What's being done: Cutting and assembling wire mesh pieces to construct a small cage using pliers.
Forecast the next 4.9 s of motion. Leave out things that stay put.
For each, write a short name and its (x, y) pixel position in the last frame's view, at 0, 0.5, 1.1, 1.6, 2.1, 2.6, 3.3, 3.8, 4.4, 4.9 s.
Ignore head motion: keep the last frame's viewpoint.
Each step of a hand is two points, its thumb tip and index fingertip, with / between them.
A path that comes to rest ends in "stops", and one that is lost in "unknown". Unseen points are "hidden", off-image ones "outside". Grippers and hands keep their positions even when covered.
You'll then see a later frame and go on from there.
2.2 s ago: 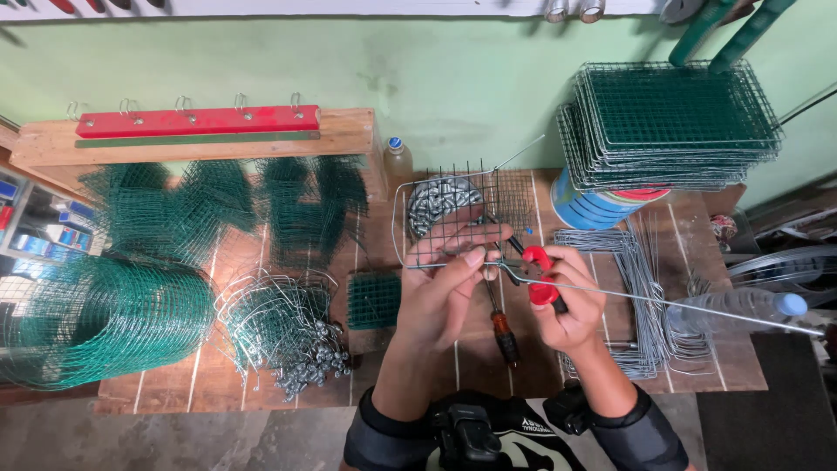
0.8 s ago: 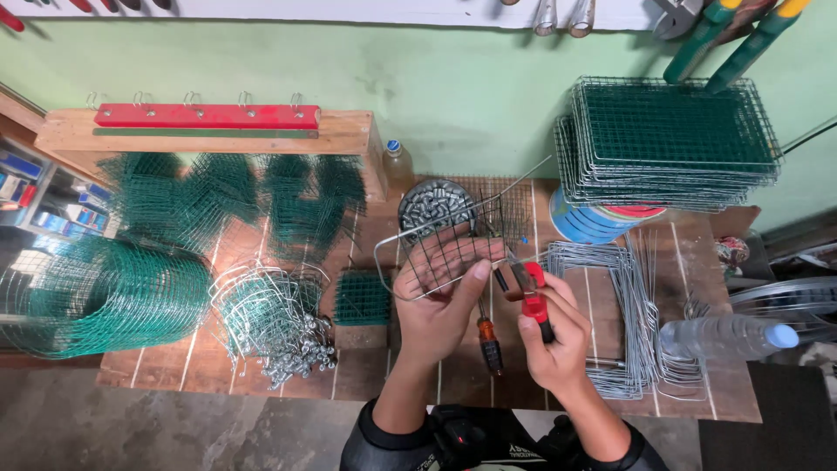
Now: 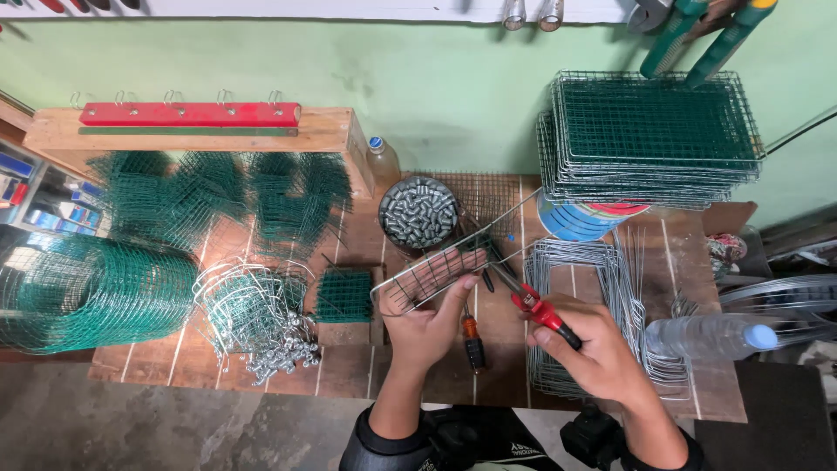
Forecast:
red-handled needle-nose pliers: (528, 301) (534, 302) (473, 289) (470, 287) (494, 259) (497, 200) (504, 204) (501, 198) (499, 196) (492, 201)
bent wire frame with green mesh piece: (433, 272) (420, 280) (359, 245) (353, 236) (362, 201) (387, 210) (390, 198) (385, 193) (386, 195) (390, 201)
left hand: (470, 276)/(463, 254) (459, 281)/(448, 257) (397, 259)/(392, 236) (385, 250)/(379, 224) (389, 218)/(390, 193) (415, 233)/(397, 193) (412, 229)/(405, 198) (417, 229)/(393, 192) (419, 229)/(398, 194) (421, 232)/(395, 199)
right hand: (536, 334)/(539, 334) (537, 334)/(547, 323) (470, 322)/(479, 310) (469, 310)/(479, 305) (487, 290)/(480, 281) (475, 233)/(490, 252) (479, 232)/(481, 224) (485, 228)/(478, 220) (448, 239)/(475, 246) (449, 244)/(474, 255)

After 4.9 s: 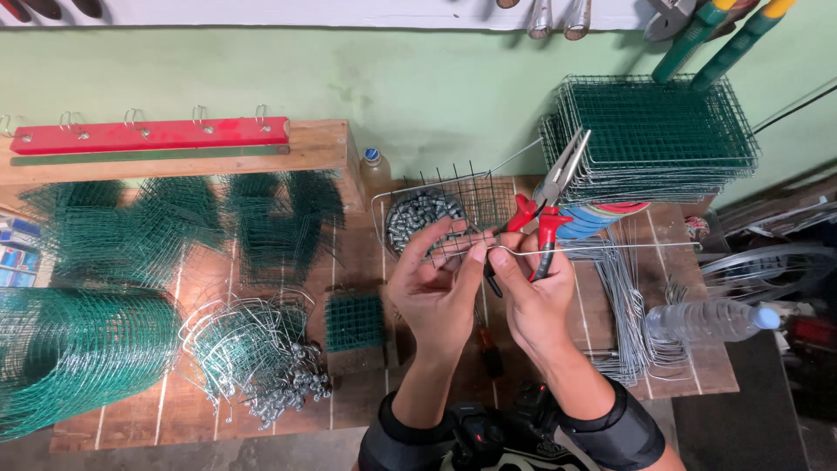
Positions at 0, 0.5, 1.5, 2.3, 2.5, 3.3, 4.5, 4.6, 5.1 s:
red-handled needle-nose pliers: (541, 212) (510, 215) (532, 217) (532, 280) (546, 268) (579, 213) (578, 218) (582, 221) (589, 228)
bent wire frame with green mesh piece: (435, 220) (445, 231) (444, 263) (402, 213) (411, 212) (427, 212) (455, 223) (453, 223) (460, 226)
left hand: (479, 251)/(449, 220) (480, 263)/(460, 232) (488, 283)/(457, 269) (447, 238)/(416, 206) (459, 239)/(429, 208) (468, 240)/(422, 198) (491, 262)/(446, 208) (491, 264)/(445, 209) (499, 268)/(461, 218)
right hand: (499, 259)/(526, 268) (514, 281)/(532, 257) (529, 285)/(545, 268) (526, 323)/(522, 309) (526, 313)/(549, 323) (545, 252)/(568, 272) (505, 287)/(552, 278) (505, 284)/(554, 276) (514, 275)/(550, 273)

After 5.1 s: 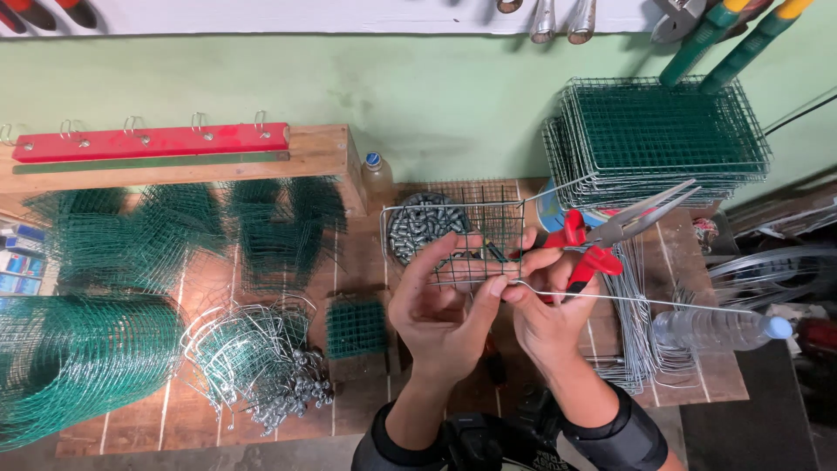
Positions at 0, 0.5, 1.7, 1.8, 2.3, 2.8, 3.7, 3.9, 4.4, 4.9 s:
red-handled needle-nose pliers: (588, 245) (572, 229) (510, 281) (511, 281) (516, 289) (514, 298) (532, 308) (531, 309) (544, 328) (551, 318)
bent wire frame with green mesh piece: (454, 242) (455, 244) (391, 213) (393, 211) (404, 215) (401, 221) (403, 238) (401, 238) (417, 264) (419, 249)
left hand: (493, 287)/(454, 236) (499, 275)/(458, 236) (447, 236)/(393, 207) (447, 236)/(392, 205) (457, 242)/(405, 211) (458, 247)/(403, 219) (458, 264)/(406, 233) (458, 265)/(406, 235) (469, 272)/(432, 262) (471, 277)/(417, 241)
right hand: (510, 294)/(548, 290) (524, 272)/(536, 285) (497, 305)/(505, 291) (500, 308)/(508, 296) (509, 318)/(516, 308) (506, 325)/(510, 315) (525, 344)/(529, 335) (526, 346)/(528, 335) (541, 359)/(544, 351) (541, 342)/(550, 327)

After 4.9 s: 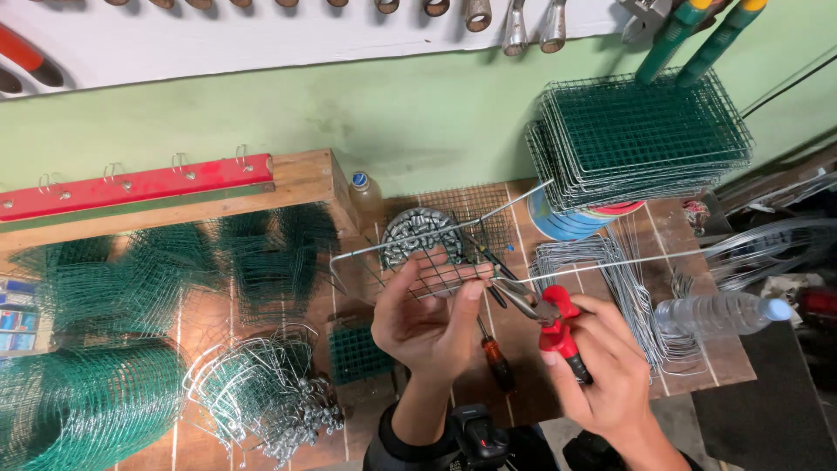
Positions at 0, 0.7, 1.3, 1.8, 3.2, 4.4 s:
red-handled needle-nose pliers: (553, 319) (577, 306) (588, 308) (596, 318) (561, 330) (557, 323)
bent wire frame with green mesh piece: (416, 264) (435, 246) (472, 254) (486, 257) (475, 274) (478, 252)
left hand: (470, 287)/(413, 257) (481, 289)/(423, 231) (503, 312)/(469, 229) (513, 319)/(488, 234) (502, 300)/(469, 265) (489, 271)/(476, 243)
right hand: (547, 344)/(553, 328) (562, 322)/(578, 312) (579, 314)/(599, 307) (588, 316)/(601, 310) (549, 356)/(556, 345) (572, 352)/(554, 357)

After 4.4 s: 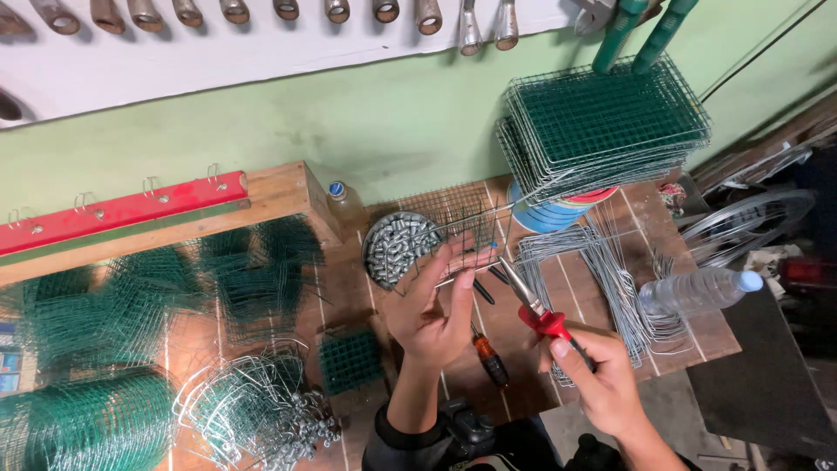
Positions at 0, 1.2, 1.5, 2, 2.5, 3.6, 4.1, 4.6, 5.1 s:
red-handled needle-nose pliers: (540, 315) (536, 313) (543, 305) (533, 302) (516, 326) (506, 330) (507, 342) (501, 344) (509, 341)
bent wire frame with green mesh piece: (451, 251) (433, 242) (432, 239) (421, 274) (411, 266) (411, 274) (417, 274) (424, 291) (417, 293)
left hand: (465, 269)/(447, 243) (425, 281)/(337, 246) (391, 284)/(329, 244) (415, 320)/(417, 278) (421, 315)/(396, 269) (422, 329)/(398, 275) (431, 329)/(406, 277) (428, 325)/(415, 296) (428, 347)/(395, 297)
right hand: (556, 342)/(540, 348) (548, 337)/(550, 339) (554, 327)/(555, 335) (544, 324)/(563, 334) (516, 368)/(520, 342) (509, 361)/(517, 344) (510, 366)/(517, 354) (502, 372)/(510, 365) (509, 366)/(522, 353)

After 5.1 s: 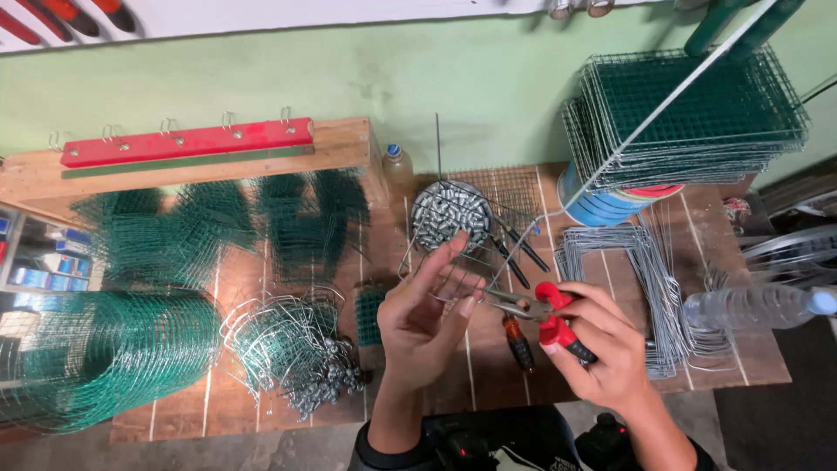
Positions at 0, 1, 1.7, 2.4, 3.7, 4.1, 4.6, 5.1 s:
red-handled needle-nose pliers: (548, 313) (542, 293) (538, 288) (551, 294) (544, 303) (547, 309) stops
bent wire frame with green mesh piece: (468, 246) (495, 272) (508, 271) (528, 280) (538, 284) (536, 283) (529, 281) (522, 282)
left hand: (470, 302)/(446, 245) (474, 317)/(480, 248) (477, 316)/(490, 242) (486, 322)/(507, 247) (496, 335)/(510, 255) (493, 334)/(500, 256) (487, 332)/(496, 262) (489, 326)/(491, 266)
right hand: (545, 337)/(560, 327) (528, 314)/(551, 302) (520, 317)/(542, 291) (524, 325)/(547, 301) (520, 337)/(543, 311) (524, 344)/(547, 313) (518, 346)/(541, 313) (516, 337)/(542, 308)

